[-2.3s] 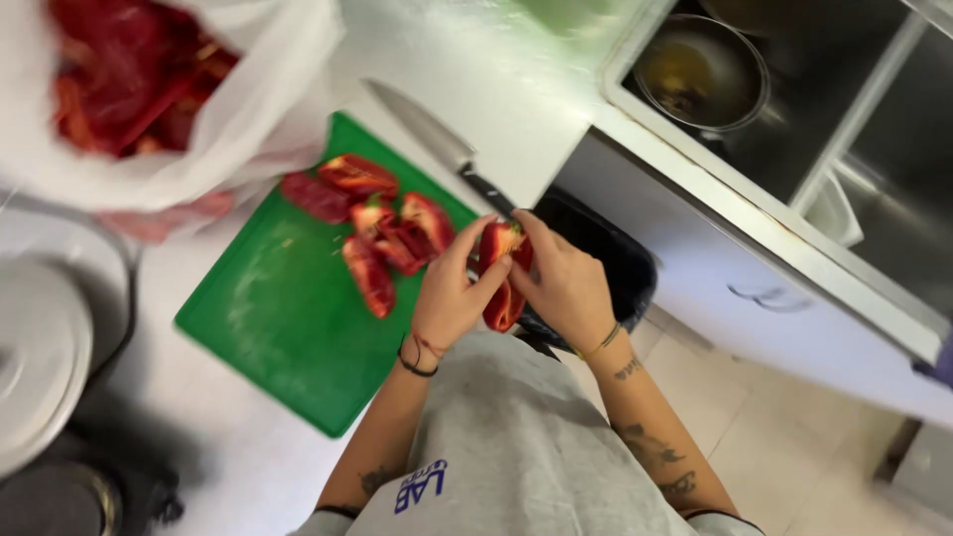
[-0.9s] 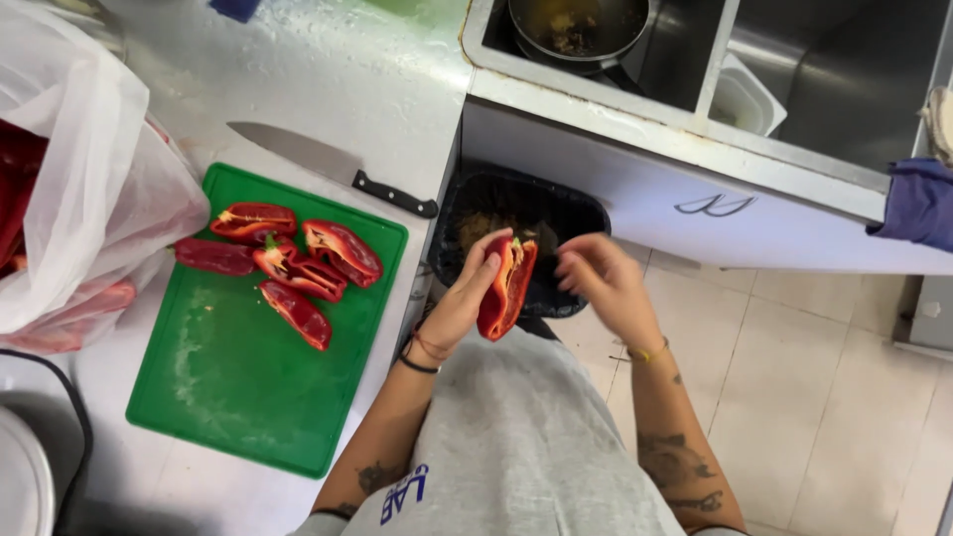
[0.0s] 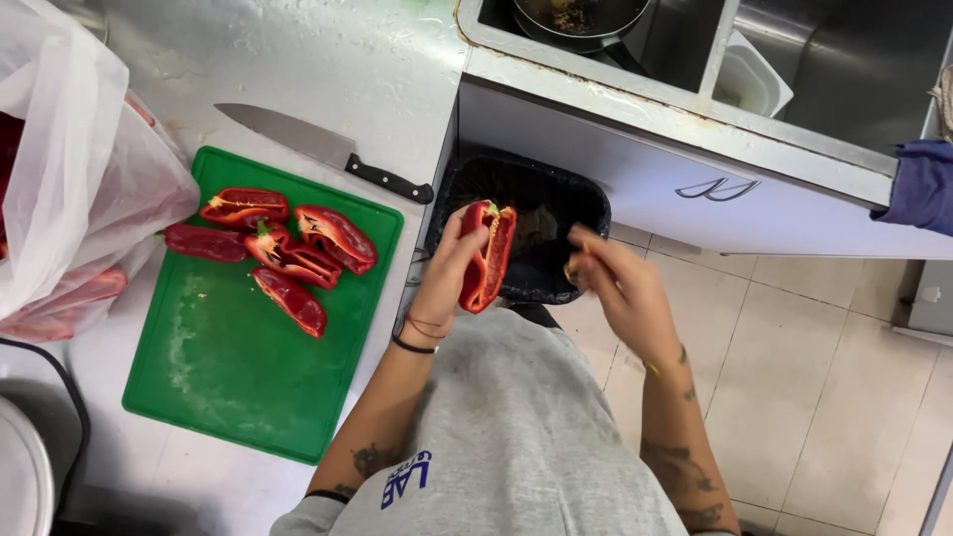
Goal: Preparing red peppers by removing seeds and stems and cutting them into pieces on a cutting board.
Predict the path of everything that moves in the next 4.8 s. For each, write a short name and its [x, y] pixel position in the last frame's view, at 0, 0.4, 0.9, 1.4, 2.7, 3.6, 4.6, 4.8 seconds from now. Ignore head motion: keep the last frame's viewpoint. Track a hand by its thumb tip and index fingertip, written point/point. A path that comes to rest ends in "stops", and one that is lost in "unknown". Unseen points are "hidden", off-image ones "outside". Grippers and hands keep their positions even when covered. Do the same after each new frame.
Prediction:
red pepper half: [485, 256] [513, 263] [499, 271] [491, 270] [477, 283] [37, 202] stops
dark red pepper half: [205, 243] [205, 243] [205, 243] [205, 243] [205, 243] [205, 243] [423, 265] [483, 252]
left hand: [486, 230]/[488, 203] [522, 282]/[515, 213] [500, 275]/[502, 223] [483, 284]/[498, 218] [468, 309]/[465, 221] [243, 324]/[230, 309] [414, 262]/[398, 185] [473, 262]/[469, 187]
right hand: [590, 269]/[586, 239] [522, 255]/[530, 242] [511, 270]/[511, 268] [571, 255]/[575, 212] [531, 281]/[512, 233] [203, 236]/[199, 220] [434, 270]/[426, 205] [478, 259]/[487, 220]

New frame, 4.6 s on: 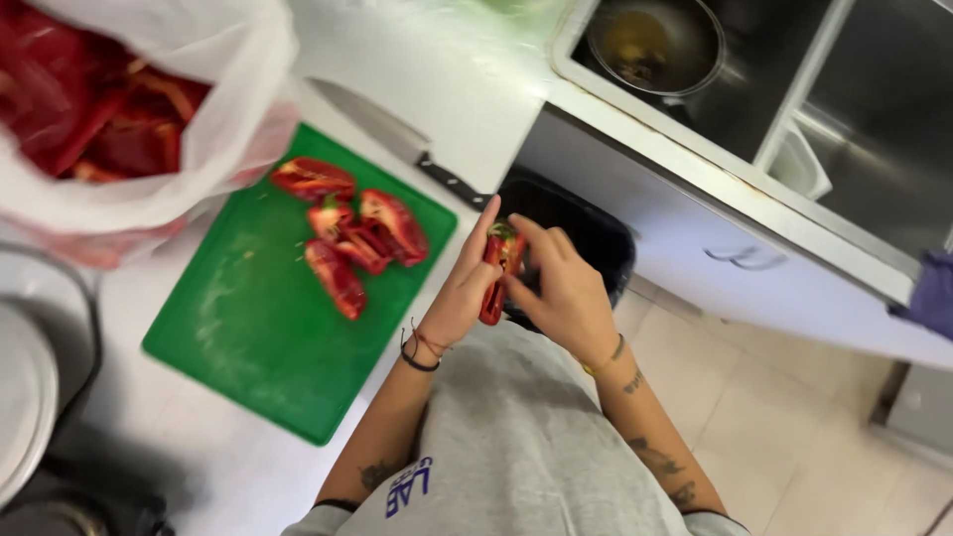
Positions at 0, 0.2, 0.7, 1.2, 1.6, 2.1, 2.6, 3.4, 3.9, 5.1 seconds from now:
dark red pepper half: [499, 272] [555, 273] [569, 281] [548, 299] [556, 284] [561, 279] [552, 301] [530, 280] [643, 260] hidden
left hand: [496, 269]/[497, 193] [550, 280]/[562, 209] [571, 292]/[592, 244] [547, 293]/[575, 243] [564, 293]/[574, 222] [566, 310]/[581, 240] [559, 301]/[579, 246] [523, 275]/[538, 211] [552, 237]/[572, 238] [319, 299]/[316, 287]
right hand: [509, 280]/[517, 218] [545, 278]/[563, 243] [578, 286]/[579, 267] [672, 264]/[647, 259] [568, 295]/[587, 271] [562, 298]/[580, 271] [575, 285]/[583, 287] [605, 299]/[610, 260] [625, 288]/[648, 258] [321, 281]/[327, 241]

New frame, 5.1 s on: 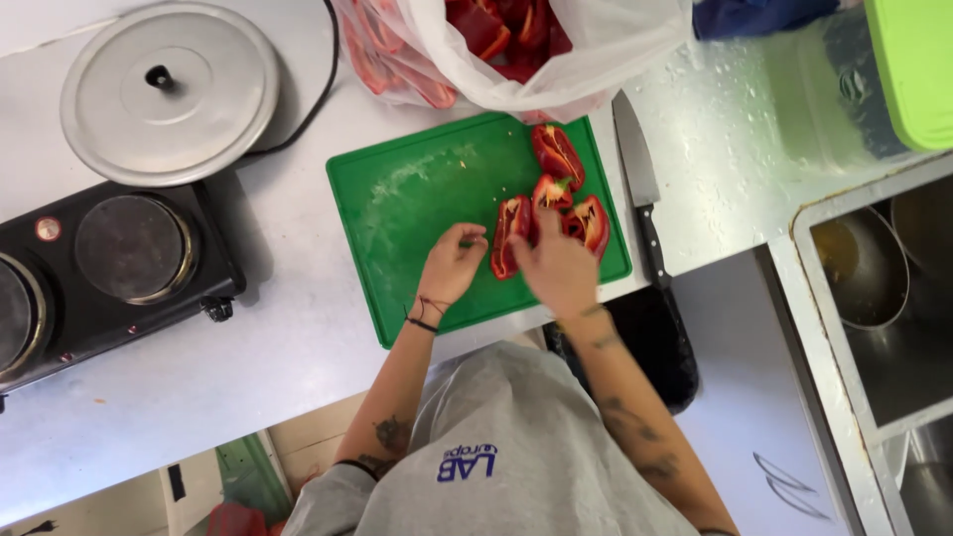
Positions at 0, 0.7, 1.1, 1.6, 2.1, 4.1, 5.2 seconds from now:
narrow red pepper half: [509, 237] [592, 273] [674, 355] [705, 404] [692, 406] [738, 383] hidden
large red pepper half: [551, 204] [551, 204] [551, 204] [551, 204] [551, 204] [551, 204] [543, 221]
left hand: [484, 243]/[485, 231] [587, 280]/[601, 238] [672, 359]/[705, 333] [700, 401]/[747, 379] [694, 405]/[716, 364] [698, 367]/[769, 372] [543, 213]/[530, 194]
right hand: [514, 235]/[541, 210] [610, 285]/[635, 262] [685, 360]/[696, 359] [762, 430]/[769, 401] [733, 412]/[718, 398] [695, 385]/[731, 383] [600, 373]/[607, 356]

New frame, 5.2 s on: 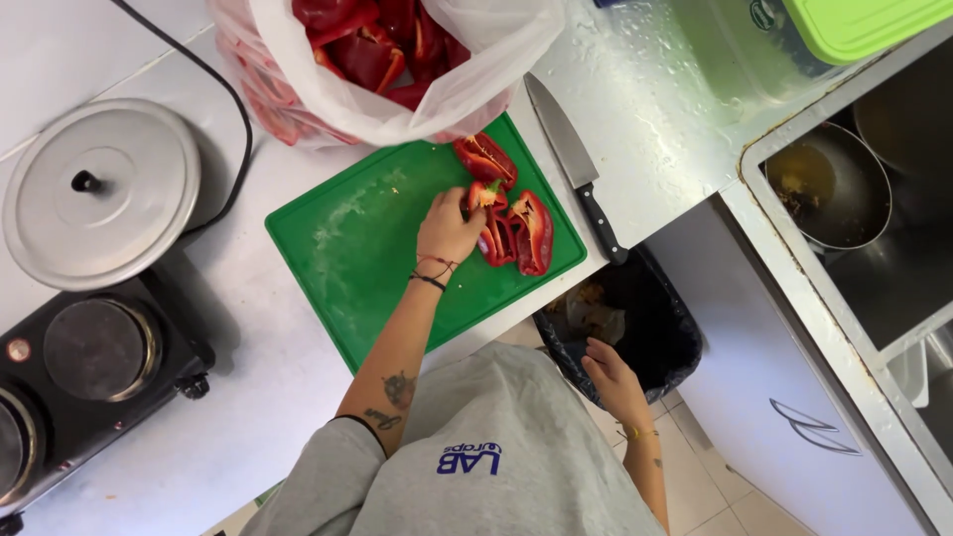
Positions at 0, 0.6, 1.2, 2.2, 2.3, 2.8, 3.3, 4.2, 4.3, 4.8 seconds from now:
large red pepper half: [490, 222] [576, 305] [633, 348] [636, 364] [633, 363] [634, 366] [640, 368] [639, 371] [635, 371] [622, 362]
left hand: [487, 214]/[473, 198] [587, 296]/[594, 258] [679, 342]/[688, 314] [678, 363]/[686, 328] [672, 362]/[681, 328] [667, 349]/[687, 333] [657, 331]/[695, 331] [671, 363]/[685, 327] [666, 363]/[684, 333] [638, 325]/[681, 327]
right hand: [585, 356]/[590, 337] [586, 299]/[606, 263] [651, 340]/[679, 329] [647, 352]/[678, 349] [643, 351]/[673, 353] [675, 358]/[681, 369] [839, 399]/[798, 400] [663, 352]/[672, 364] [659, 357]/[671, 367] [757, 413]/[728, 371]

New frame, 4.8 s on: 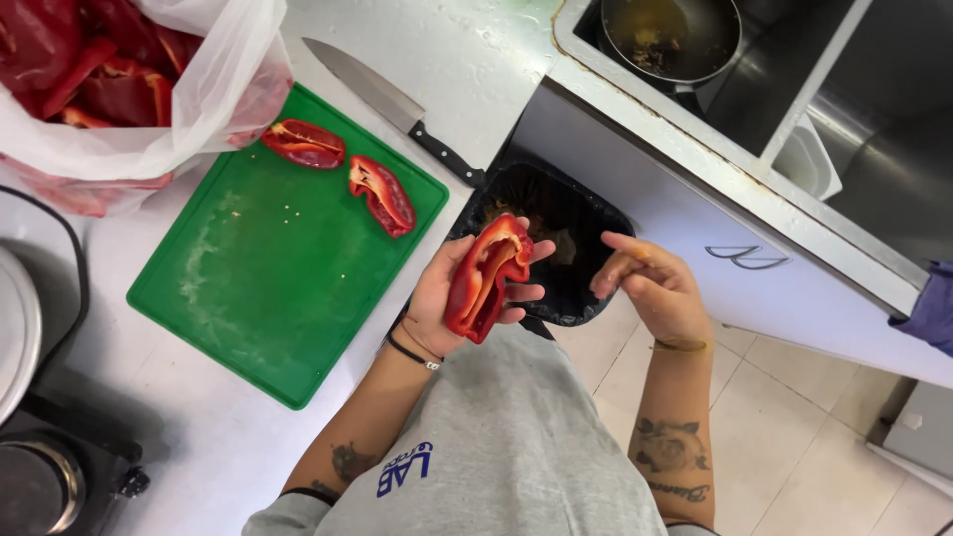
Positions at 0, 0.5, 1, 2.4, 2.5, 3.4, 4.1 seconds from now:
large red pepper half: [487, 277] [514, 255] [708, 248] [248, 55] [117, 38] stops
curved red pepper half: [383, 195] [383, 195] [383, 195] [383, 195] [383, 195] [446, 227] [509, 264]
left hand: [474, 236]/[525, 220] [509, 225]/[536, 209] [517, 206]/[558, 207] [370, 290]/[371, 269] [337, 281]/[342, 264] [456, 249]/[444, 185] [519, 277]/[522, 243]
right hand: [625, 267]/[594, 240] [587, 271]/[571, 254] [680, 266]/[727, 228] [310, 24]/[306, 38] [259, 31]/[279, 5] [456, 229]/[447, 183] [529, 255]/[537, 253]

